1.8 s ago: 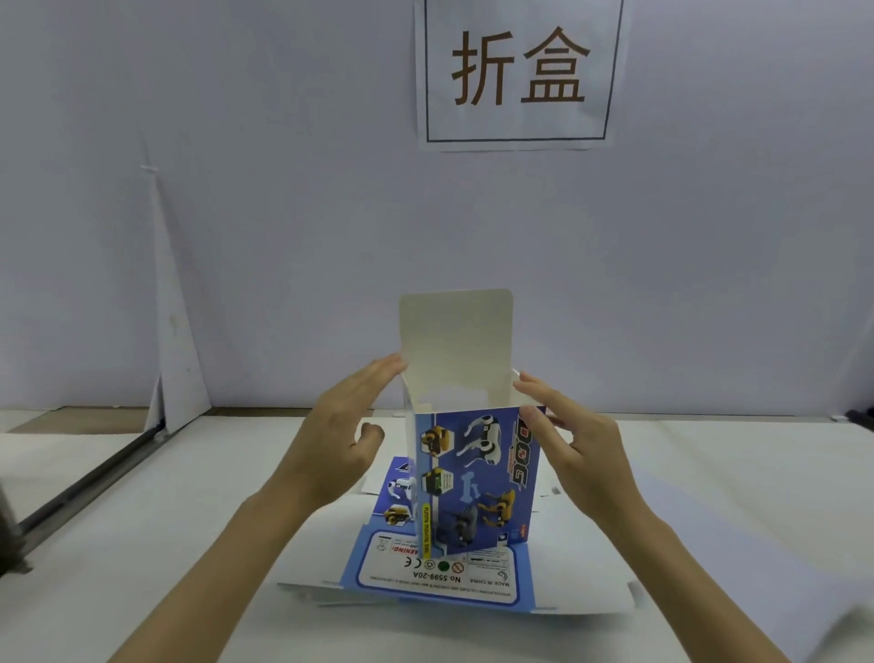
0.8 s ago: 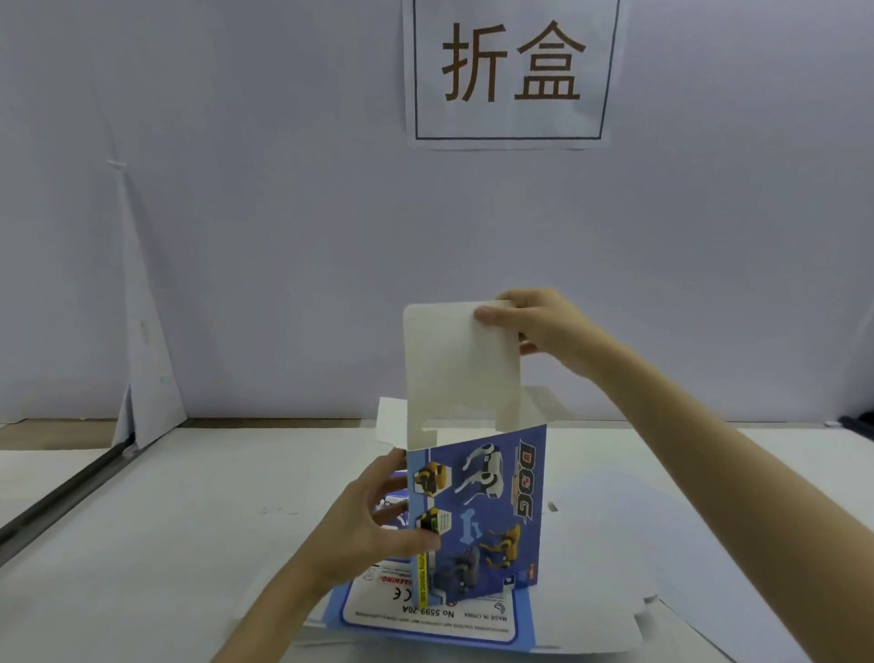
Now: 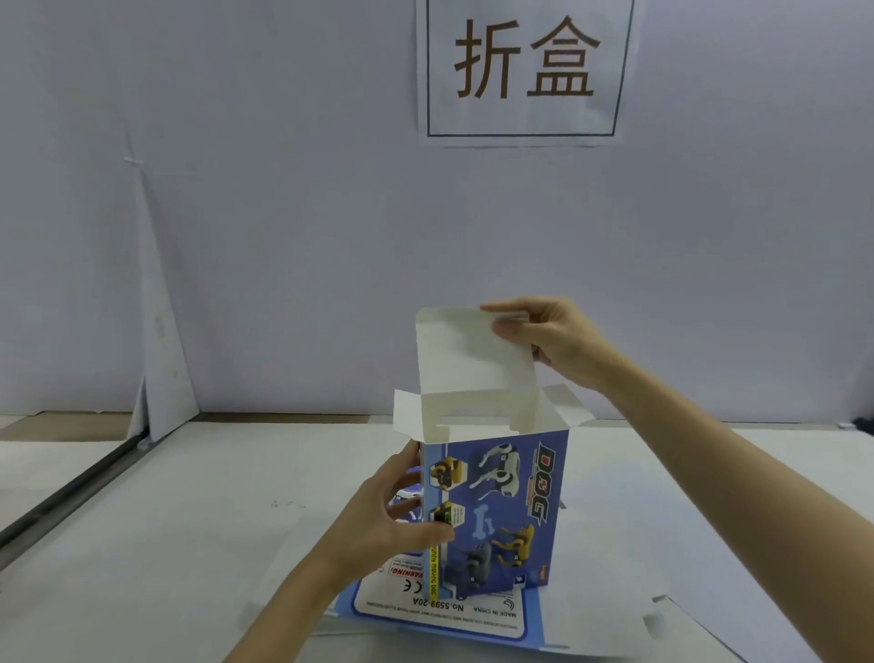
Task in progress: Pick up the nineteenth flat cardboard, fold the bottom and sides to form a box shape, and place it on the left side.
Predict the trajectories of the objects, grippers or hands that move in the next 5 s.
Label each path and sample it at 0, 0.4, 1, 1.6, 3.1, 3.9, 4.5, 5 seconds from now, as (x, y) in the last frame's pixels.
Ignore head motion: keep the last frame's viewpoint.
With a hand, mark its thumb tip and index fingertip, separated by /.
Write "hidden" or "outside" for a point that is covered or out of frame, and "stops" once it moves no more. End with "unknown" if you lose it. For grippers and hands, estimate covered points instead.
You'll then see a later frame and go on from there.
blue toy dog cardboard box: (492, 481) (490, 485) (465, 367) (463, 359) (288, 436) (101, 339) (155, 444) (177, 422)
left hand: (458, 526)/(434, 444) (453, 522)/(426, 441) (428, 400)/(443, 389) (419, 394)/(430, 393) (265, 503)/(252, 451) (66, 300)/outside (139, 488)/(41, 460) (104, 437)/(89, 435)
right hand: (491, 329)/(481, 312) (480, 332)/(478, 313) (498, 381)/(510, 313) (499, 394)/(532, 325) (405, 580)/(411, 559) (373, 576)/(361, 532) stops

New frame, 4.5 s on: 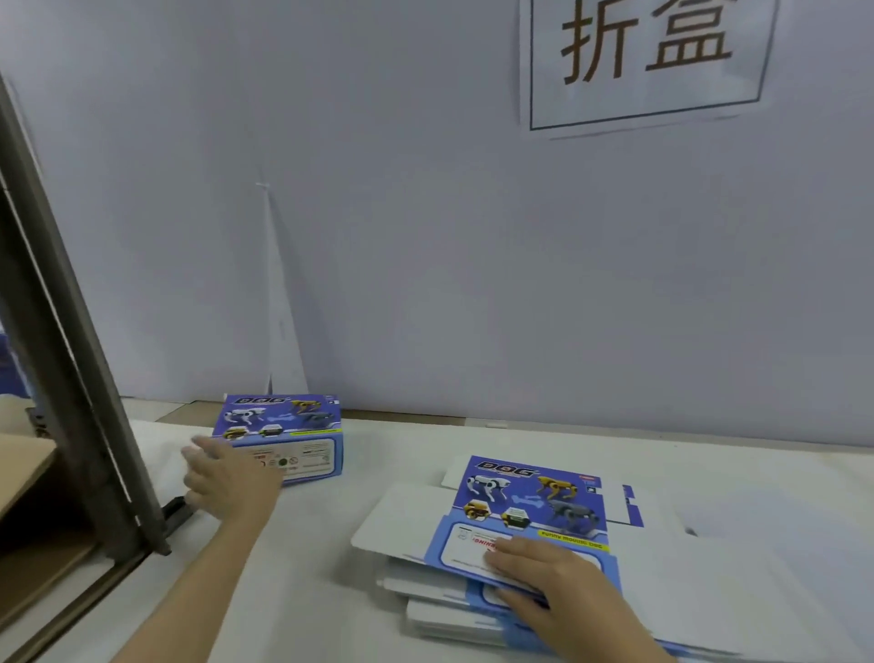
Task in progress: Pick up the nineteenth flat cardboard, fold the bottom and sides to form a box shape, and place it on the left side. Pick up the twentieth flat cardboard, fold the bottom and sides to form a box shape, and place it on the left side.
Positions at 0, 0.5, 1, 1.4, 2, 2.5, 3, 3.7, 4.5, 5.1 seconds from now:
blue toy dog cardboard box: (281, 435) (298, 416) (97, 273) hidden hidden hidden hidden hidden hidden hidden
blue toy dog cardboard box: (530, 522) (530, 522) (530, 522) (539, 517) (558, 386) (585, 415) (584, 429) (586, 382) (571, 374) (627, 414)
left hand: (269, 473)/(199, 443) (244, 426)/(232, 424) (251, 364)/(250, 352) (508, 565)/(532, 539) (508, 380)/(471, 311) (547, 398)/(533, 346) (529, 431)/(511, 396) (592, 416)/(522, 346) (556, 394)/(507, 332) (595, 519)/(569, 396)
right hand: (486, 584)/(471, 537) (484, 586)/(467, 540) (522, 617)/(474, 537) (498, 568)/(511, 585) (661, 407)/(676, 361) (600, 442)/(570, 423) (654, 440)/(631, 431) (648, 401)/(621, 383) (658, 421)/(660, 377) (815, 365)/(678, 362)

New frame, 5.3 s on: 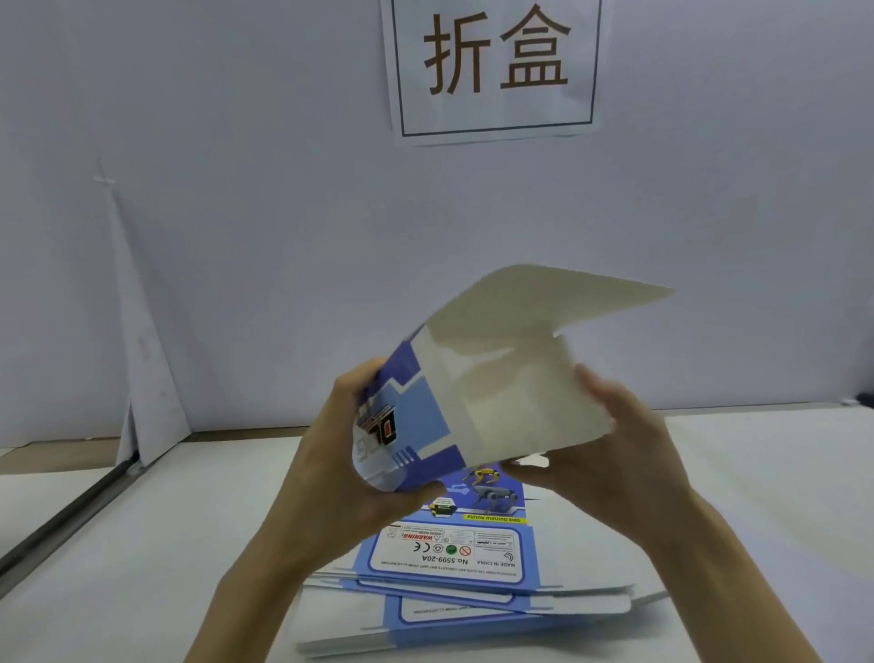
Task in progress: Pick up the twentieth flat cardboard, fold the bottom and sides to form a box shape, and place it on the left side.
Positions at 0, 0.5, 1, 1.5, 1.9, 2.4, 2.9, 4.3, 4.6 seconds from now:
blue toy dog cardboard box: (478, 390) (484, 395) (484, 405) (428, 411) (417, 441) (452, 396) (434, 424) (402, 441) (381, 449)
left hand: (460, 499)/(410, 381) (473, 478)/(398, 342) (496, 390)/(429, 357) (351, 405)/(356, 424) (370, 387)/(375, 384) (465, 511)/(368, 317) (480, 516)/(406, 329) (490, 504)/(421, 349) (493, 494)/(416, 352)
right hand: (558, 382)/(509, 382) (552, 399)/(553, 426) (550, 390)/(574, 432) (485, 406)/(469, 405) (467, 429)/(468, 420) (497, 401)/(488, 436) (556, 380)/(540, 380) (532, 376)/(510, 377) (480, 397)/(459, 346)

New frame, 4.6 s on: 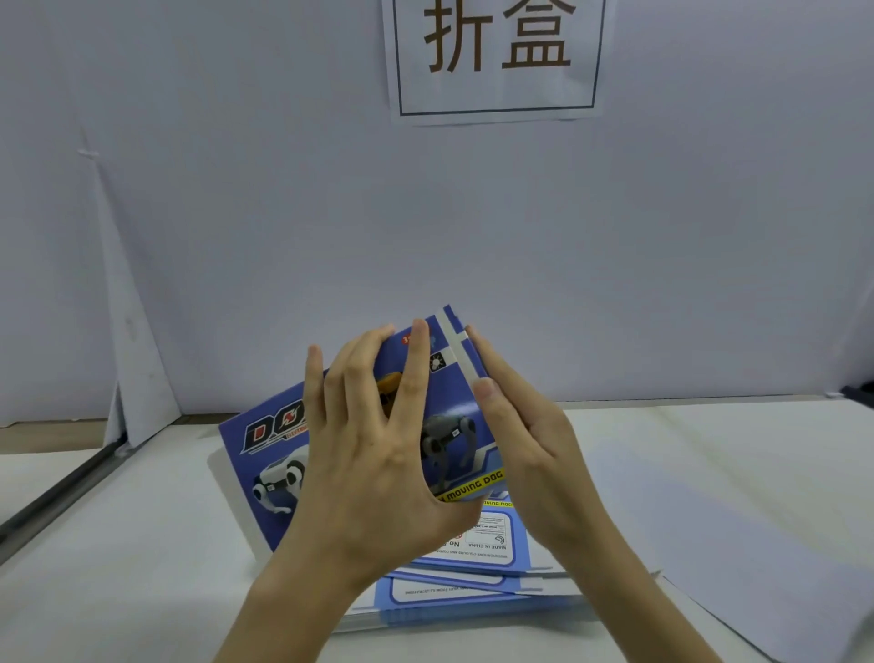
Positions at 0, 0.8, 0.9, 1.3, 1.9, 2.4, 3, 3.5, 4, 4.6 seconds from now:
blue toy dog cardboard box: (376, 431) (381, 448) (382, 450) (372, 440) (458, 499) (468, 501) (420, 393) (445, 422) (451, 462) (440, 461)

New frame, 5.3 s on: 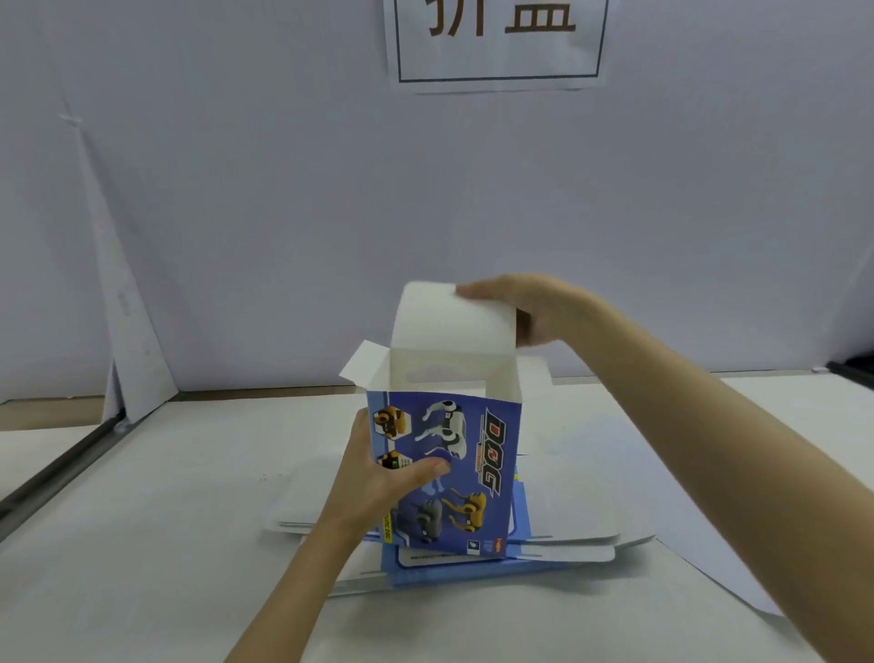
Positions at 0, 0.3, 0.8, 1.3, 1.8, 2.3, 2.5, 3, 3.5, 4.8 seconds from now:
blue toy dog cardboard box: (445, 444) (439, 452) (436, 438) (437, 443) (421, 346) (449, 277) (443, 270) (438, 272) (444, 265) (378, 370)
left hand: (440, 464)/(413, 411) (447, 458)/(409, 412) (453, 450)/(406, 405) (446, 455)/(411, 408) (410, 360)/(411, 354) (400, 334)/(415, 337) (390, 340)/(408, 347) (388, 334)/(398, 334) (412, 334)/(410, 303) (333, 428)/(328, 348)
right hand: (453, 299)/(465, 314) (469, 376)/(466, 390) (452, 278)/(434, 269) (439, 283)/(424, 274) (470, 368)/(482, 284) (502, 348)/(524, 253) (504, 348)/(524, 253) (495, 350)/(521, 247) (488, 363)/(506, 263) (419, 470)/(424, 396)

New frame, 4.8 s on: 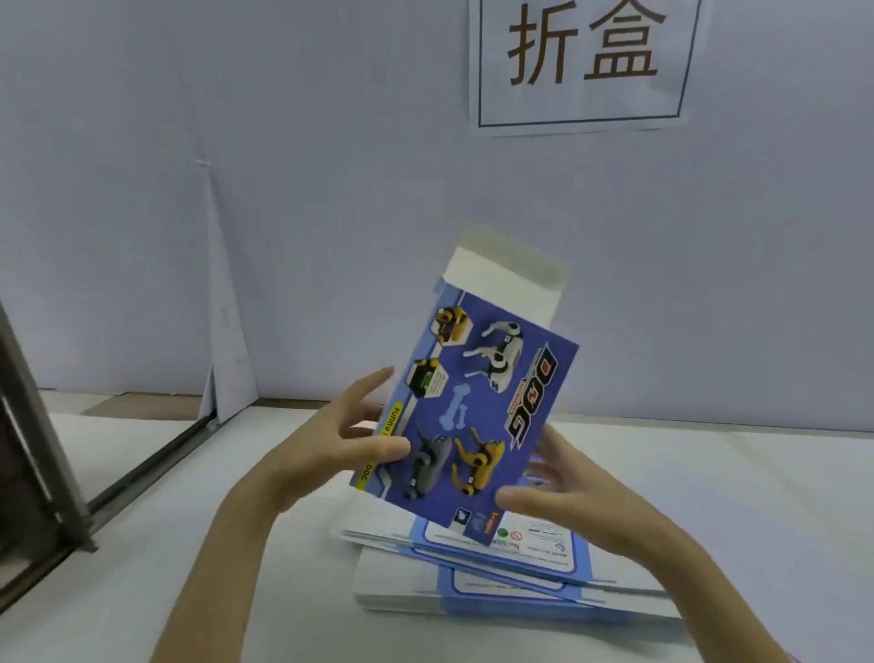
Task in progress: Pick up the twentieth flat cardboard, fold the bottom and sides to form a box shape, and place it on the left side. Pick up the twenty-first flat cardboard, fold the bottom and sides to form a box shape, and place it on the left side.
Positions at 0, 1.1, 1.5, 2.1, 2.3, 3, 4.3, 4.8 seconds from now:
blue toy dog cardboard box: (468, 403) (80, 395) (80, 395) hidden hidden hidden hidden hidden
blue toy dog cardboard box: (512, 533) (506, 513) (515, 487) (553, 358) (555, 373) (514, 367) (596, 431) (536, 356)
left hand: (409, 449)/(404, 372) (470, 574)/(464, 553) (442, 538)/(467, 497) (437, 340)/(420, 292) (444, 358)/(423, 314) (545, 414)/(519, 385) (582, 501)/(563, 379) (529, 438)/(457, 364)
right hand: (486, 499)/(491, 426) (489, 600)/(477, 546) (533, 464)/(516, 430) (607, 357)/(625, 320) (621, 369)/(610, 335) (515, 417)/(466, 393) (555, 396)/(549, 368) (541, 414)/(556, 352)

